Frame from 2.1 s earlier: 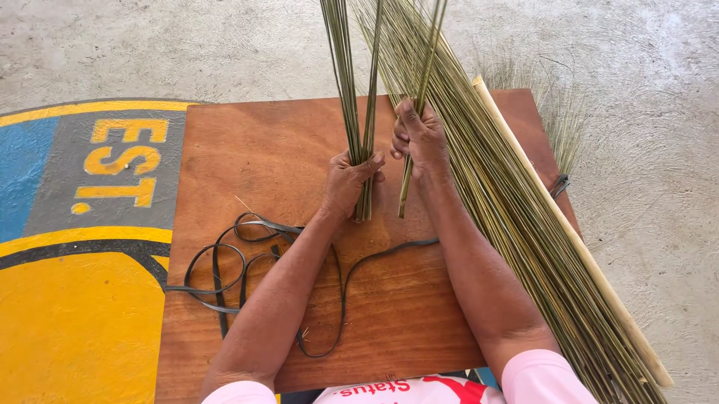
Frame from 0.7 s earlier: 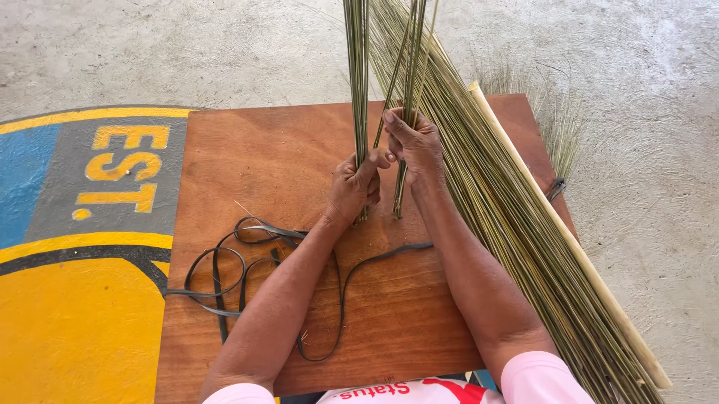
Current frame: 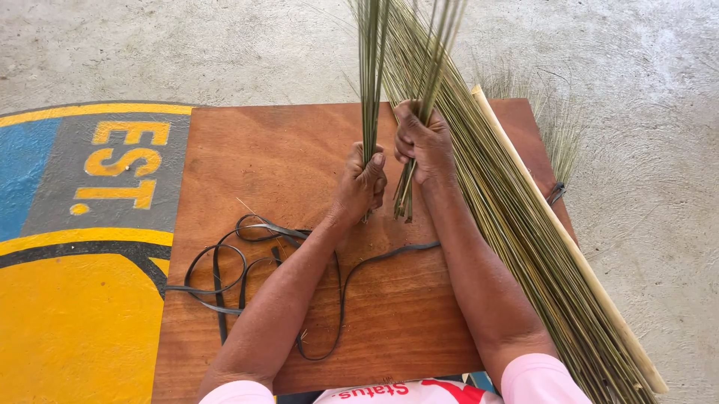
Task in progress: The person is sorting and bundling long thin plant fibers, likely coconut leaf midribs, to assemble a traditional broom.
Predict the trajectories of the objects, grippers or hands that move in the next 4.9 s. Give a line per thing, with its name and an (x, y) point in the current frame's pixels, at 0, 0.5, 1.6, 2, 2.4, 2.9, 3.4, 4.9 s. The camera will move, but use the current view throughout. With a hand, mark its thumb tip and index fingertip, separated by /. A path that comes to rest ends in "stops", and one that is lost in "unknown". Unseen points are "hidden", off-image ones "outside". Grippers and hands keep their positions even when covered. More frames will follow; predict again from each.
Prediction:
bundle of green leaf midribs: (424, 114) (413, 115) (415, 115) (409, 116) (410, 114) (410, 115) (405, 120) (412, 115)
right hand: (405, 107)/(402, 117) (390, 116)/(392, 120) (394, 111)/(394, 113) (388, 118)/(390, 122) (393, 113)/(394, 114) (384, 115)/(391, 106) (386, 117)/(384, 117) (391, 121)/(388, 117)

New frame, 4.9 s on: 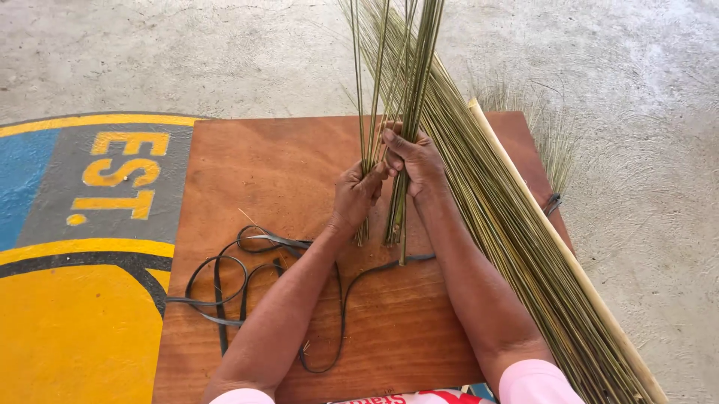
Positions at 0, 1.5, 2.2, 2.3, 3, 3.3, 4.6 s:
bundle of green leaf midribs: (410, 126) (411, 127) (410, 126) (407, 128) (418, 98) (405, 110) (404, 108)
left hand: (381, 162)/(384, 176) (375, 158)/(387, 180) (374, 159)/(384, 185) (371, 159)/(383, 182) (382, 138)/(395, 144) (385, 180)/(386, 140) (413, 156)/(411, 158)
right hand: (390, 131)/(387, 127) (387, 134)/(388, 133) (389, 131)/(387, 129) (386, 133)/(386, 134) (391, 101)/(383, 92) (365, 133)/(366, 120) (384, 103)/(381, 90)

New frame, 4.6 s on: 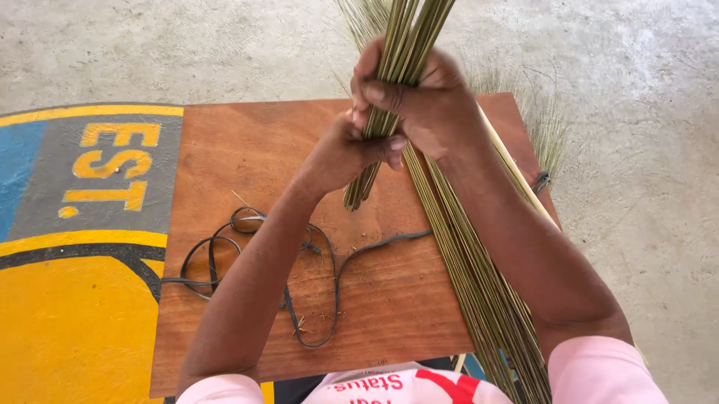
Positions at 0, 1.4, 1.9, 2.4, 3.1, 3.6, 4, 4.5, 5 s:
bundle of green leaf midribs: (391, 92) (317, 111) (349, 103) (364, 98) (356, 104) (365, 97) (348, 103) (325, 92) (314, 91)
left hand: (402, 142)/(401, 144) (342, 129)/(343, 133) (377, 117)/(383, 111) (384, 118)/(392, 98) (382, 141)/(381, 129) (390, 123)/(375, 74) (376, 109)/(379, 89) (365, 84)/(361, 70) (344, 67)/(348, 67)
right hand: (369, 86)/(366, 74) (419, 158)/(435, 165) unknown

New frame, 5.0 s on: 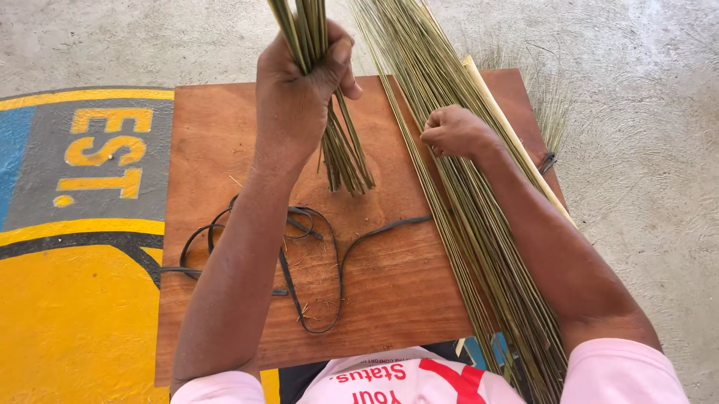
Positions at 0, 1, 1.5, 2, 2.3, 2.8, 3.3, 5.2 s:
bundle of green leaf midribs: (317, 73) (340, 82) (356, 74) (369, 70) (374, 70) (323, 77) (326, 85) (312, 77)
left hand: (349, 47)/(352, 48) (367, 70)/(373, 64) (382, 63)/(389, 41) (398, 68)/(401, 55) (402, 77)/(400, 78) (363, 59)/(360, 68) (363, 70)/(361, 76) (347, 56)/(349, 73)

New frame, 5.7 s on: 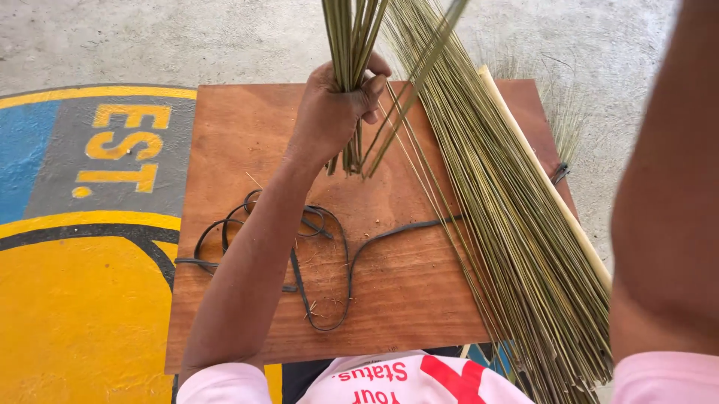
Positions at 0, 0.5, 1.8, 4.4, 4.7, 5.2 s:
bundle of green leaf midribs: (348, 81) (372, 80) (379, 75) (363, 86) (374, 100) (374, 93)
left hand: (386, 80)/(388, 77) (400, 98)/(410, 81) (414, 73)/(407, 59) (401, 84)/(403, 63) (404, 112)/(402, 98) (411, 120)/(406, 89)

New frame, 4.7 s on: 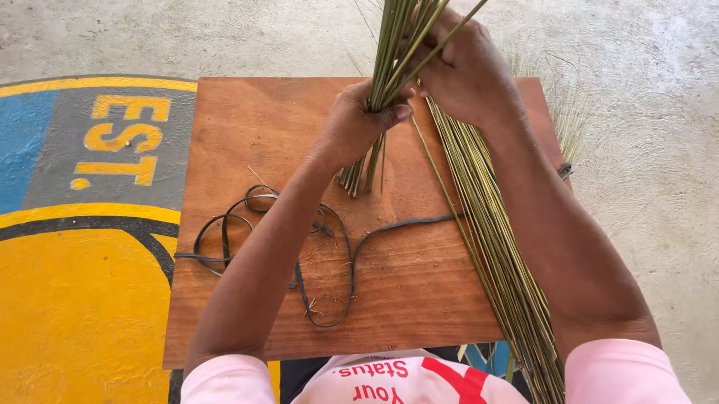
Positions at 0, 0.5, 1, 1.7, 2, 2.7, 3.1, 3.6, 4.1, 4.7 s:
bundle of green leaf midribs: (380, 95) (382, 88) (394, 86) (346, 86) (349, 89) (337, 92) (360, 96) (338, 89) (388, 92) (408, 89)
left hand: (410, 108)/(408, 94) (418, 116)/(413, 85) (418, 112)/(410, 93) (369, 61)/(369, 39) (367, 80)/(366, 77) (359, 77)/(358, 74) (381, 87)/(379, 79) (366, 87)/(366, 82) (431, 113)/(421, 81) (438, 106)/(424, 90)
right hand: (405, 39)/(407, 38) (374, 91)/(372, 32) (356, 31)/(375, 13) (420, 83)/(424, 85) (421, 165)/(442, 167) (443, 159)/(476, 156) (462, 155)/(474, 158) (496, 114)/(499, 117) (450, 8)/(441, 15) (421, 22)/(430, 13)

